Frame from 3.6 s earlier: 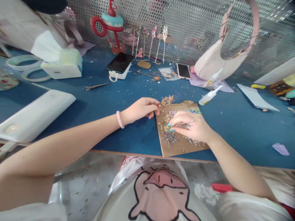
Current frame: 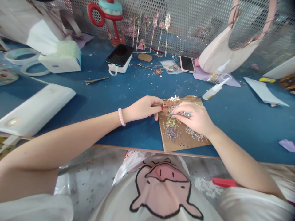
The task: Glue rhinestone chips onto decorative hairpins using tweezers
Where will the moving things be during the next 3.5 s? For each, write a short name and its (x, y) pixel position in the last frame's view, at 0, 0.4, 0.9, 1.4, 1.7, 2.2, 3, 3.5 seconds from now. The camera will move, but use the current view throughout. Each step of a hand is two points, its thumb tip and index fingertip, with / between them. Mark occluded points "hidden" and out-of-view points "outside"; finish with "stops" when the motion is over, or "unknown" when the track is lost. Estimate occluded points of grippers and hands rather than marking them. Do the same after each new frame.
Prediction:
gold decorative hairpin: (171, 101) (172, 102) (173, 103) (172, 109) (171, 111) stops
metal tweezers: (183, 114) (183, 113) (188, 111) (194, 112) (193, 114) (192, 116) stops
left hand: (161, 109)/(168, 109) (161, 109)/(167, 109) (162, 110)/(168, 111) (166, 113)/(172, 114) (166, 114)/(172, 115) (166, 116)/(173, 116) stops
right hand: (174, 115)/(173, 115) (174, 115)/(173, 114) (176, 115)/(176, 113) (180, 115)/(179, 113) (180, 116)/(179, 114) (179, 116)/(178, 116) stops

